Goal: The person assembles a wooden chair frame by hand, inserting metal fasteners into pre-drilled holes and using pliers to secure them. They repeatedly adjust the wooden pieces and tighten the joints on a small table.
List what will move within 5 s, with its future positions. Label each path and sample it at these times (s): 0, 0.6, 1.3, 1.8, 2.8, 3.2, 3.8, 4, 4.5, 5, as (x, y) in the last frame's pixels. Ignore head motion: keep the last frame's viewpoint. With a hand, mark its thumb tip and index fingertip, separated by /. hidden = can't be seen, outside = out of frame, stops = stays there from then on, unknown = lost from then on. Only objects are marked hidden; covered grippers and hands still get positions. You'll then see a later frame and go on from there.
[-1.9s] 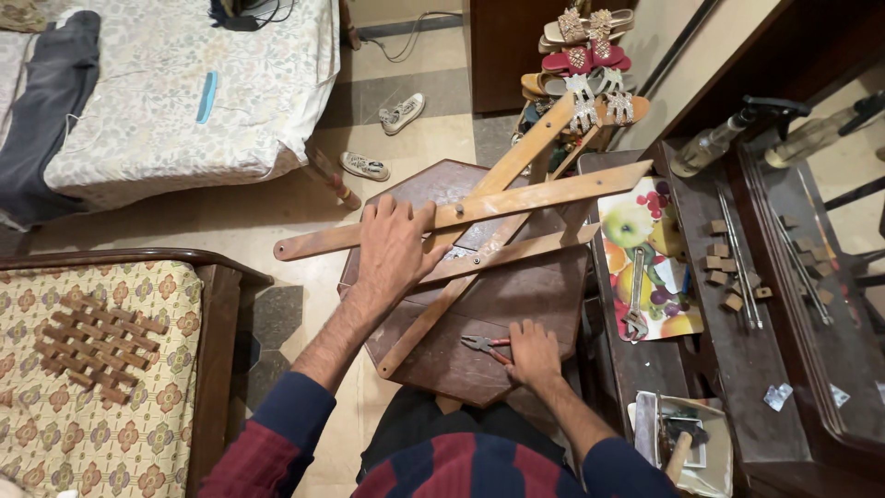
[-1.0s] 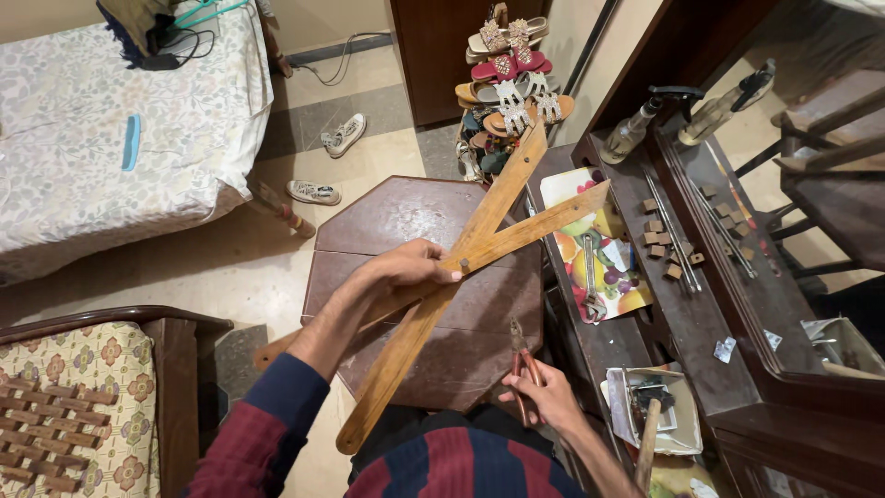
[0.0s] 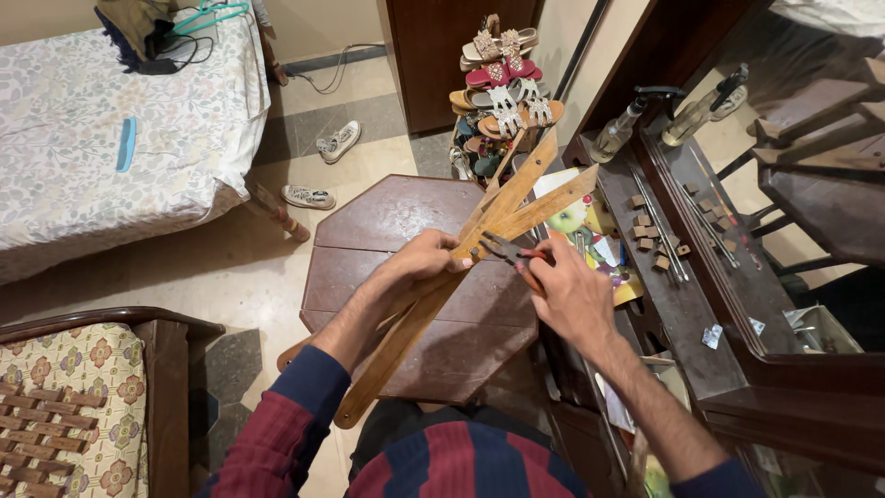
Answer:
wooden folding chair frame: (473, 249) (444, 253) (431, 246) (427, 242) (450, 255) (458, 255) (464, 253) (466, 252) (472, 289) (459, 299)
red-handled pliers: (517, 257) (483, 244) (441, 267) (447, 260) (462, 299) (488, 333) (511, 337) (518, 341) (527, 357) (521, 401)
left hand: (470, 263)/(469, 256) (442, 263)/(432, 229) (424, 261)/(430, 231) (425, 260)/(429, 225) (437, 280)/(445, 250) (447, 273)/(454, 254) (442, 276)/(459, 251) (446, 280)/(454, 243) (464, 327)/(478, 301) (468, 359)/(472, 339)
right hand: (526, 277)/(537, 272) (492, 256)/(508, 239) (434, 285)/(461, 251) (437, 299)/(460, 257) (460, 315)/(453, 303) (486, 341)/(472, 333) (498, 345)/(486, 331) (505, 350)/(495, 337) (522, 379)/(513, 372) (519, 421)/(512, 418)

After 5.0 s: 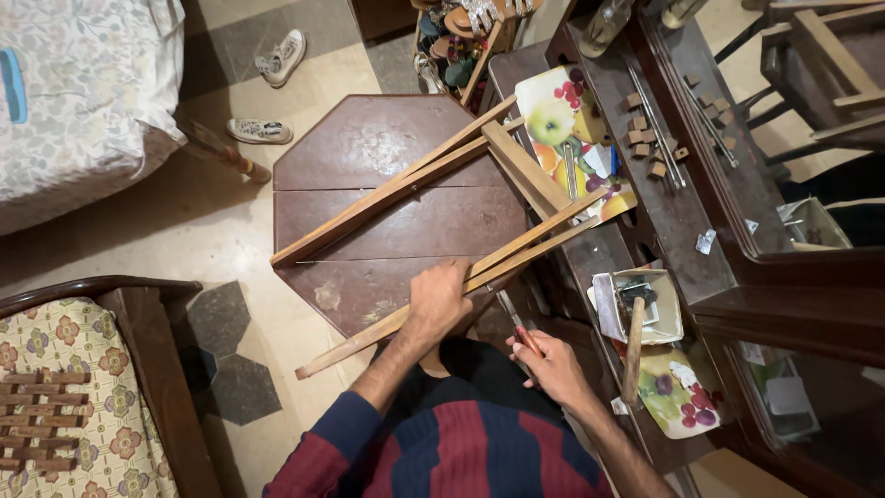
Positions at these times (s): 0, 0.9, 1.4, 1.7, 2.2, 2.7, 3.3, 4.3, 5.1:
wooden folding chair frame: (445, 231) (441, 227) (418, 225) (419, 223) (441, 206) (444, 207) (442, 207) (446, 206) (452, 205)
red-handled pliers: (520, 326) (498, 244) (457, 254) (465, 256) (519, 301) (515, 299) (504, 286) (507, 289) (511, 288)
left hand: (461, 293)/(464, 272) (465, 296)/(458, 277) (446, 298)/(442, 272) (437, 294)/(439, 271) (463, 253)/(444, 249) (467, 253)/(450, 248) (468, 253)/(451, 250) (474, 254)/(455, 249) (481, 253)/(463, 248)
right hand: (519, 347)/(511, 343) (499, 276)/(500, 247) (470, 280)/(463, 254) (471, 278)/(470, 258) (516, 311)/(502, 316) (516, 311)/(504, 319) (504, 301)/(511, 312) (505, 312)/(517, 313) (504, 293)/(504, 313)

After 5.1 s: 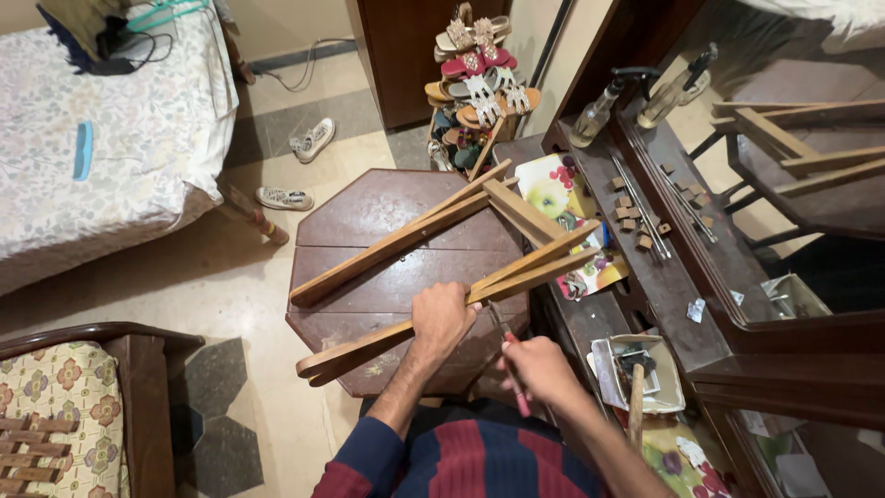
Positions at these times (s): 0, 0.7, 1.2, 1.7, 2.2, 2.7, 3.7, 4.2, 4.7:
right hand: (502, 343)/(502, 364) (517, 351)/(535, 361) (513, 350)/(532, 358) (514, 362)/(514, 380) (514, 353)/(504, 371) (522, 339)/(525, 362) (521, 341)/(507, 358) (507, 355)/(526, 368) (513, 347)/(501, 368)

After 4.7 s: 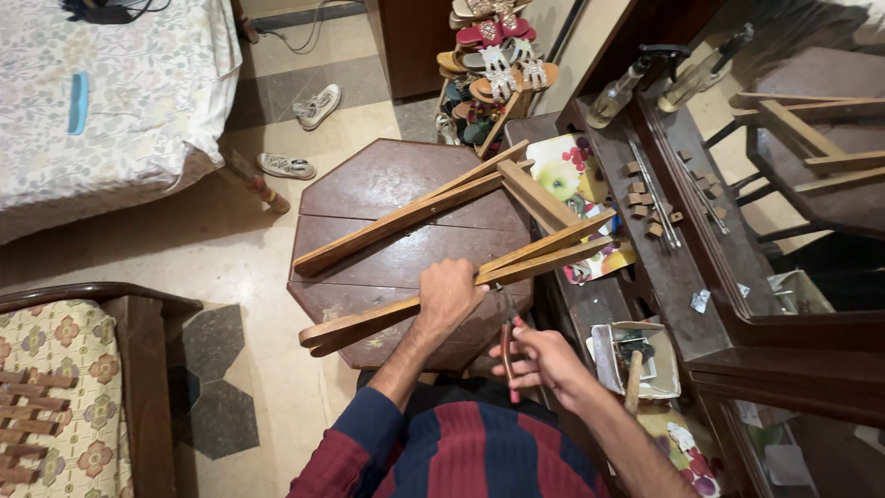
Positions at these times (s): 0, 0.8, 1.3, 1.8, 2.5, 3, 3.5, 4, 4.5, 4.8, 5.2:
red-handled pliers: (510, 332) (514, 326) (520, 319) (517, 326) (518, 322) (519, 326) (512, 331) (520, 307) (520, 315) stops
right hand: (523, 328)/(510, 349) (534, 317)/(523, 336) (520, 337)/(534, 351) (534, 318)/(552, 350) (514, 334)/(523, 359) (515, 338)/(530, 356) (529, 315)/(514, 339) (521, 327)/(537, 338) (517, 331)/(534, 342) (547, 302)/(540, 324) (524, 329)/(535, 344)

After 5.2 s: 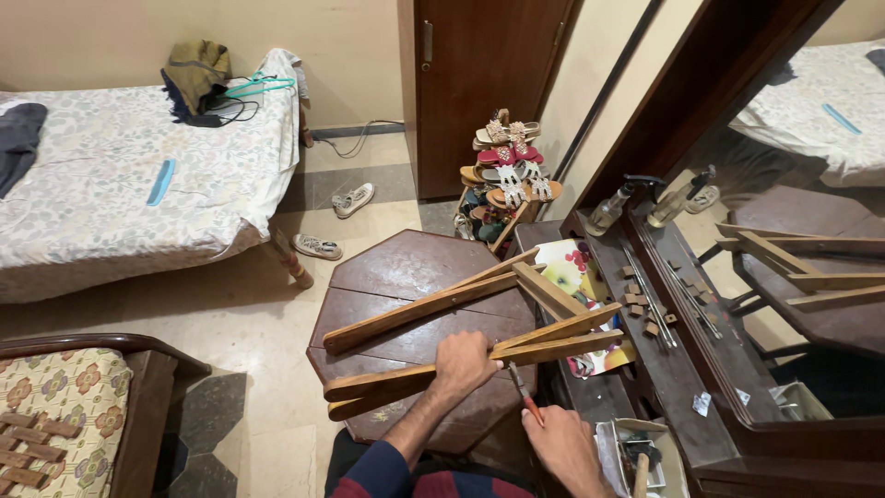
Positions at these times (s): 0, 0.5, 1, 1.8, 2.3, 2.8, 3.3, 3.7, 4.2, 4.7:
red-handled pliers: (527, 396) (524, 395) (521, 410) (521, 414) (528, 402) (526, 397) (522, 410) (530, 408) (521, 408) (529, 408)
right hand: (525, 410)/(535, 429) (525, 409)/(536, 432) (528, 414)/(514, 432) (539, 408)/(548, 440) (526, 418)/(539, 438) (524, 415)/(542, 435) (541, 400)/(560, 430) (529, 417)/(529, 441) (532, 400)/(542, 431) (525, 421)/(538, 444)

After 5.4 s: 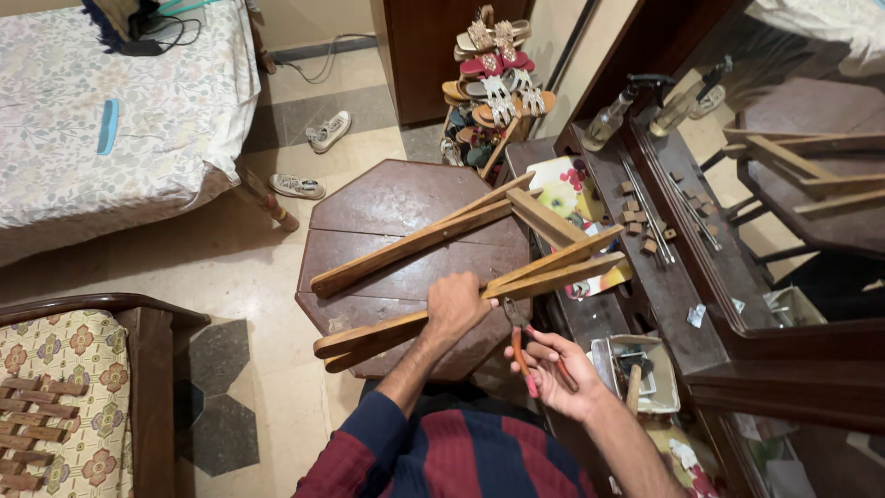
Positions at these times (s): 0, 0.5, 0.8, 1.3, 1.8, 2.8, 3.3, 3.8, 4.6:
right hand: (539, 330)/(559, 361) (524, 349)/(538, 365) (520, 338)/(520, 367) (523, 345)/(525, 372) (521, 344)/(536, 360) (522, 347)/(536, 362) (534, 333)/(539, 351) (522, 347)/(537, 364) (528, 347)/(523, 365)

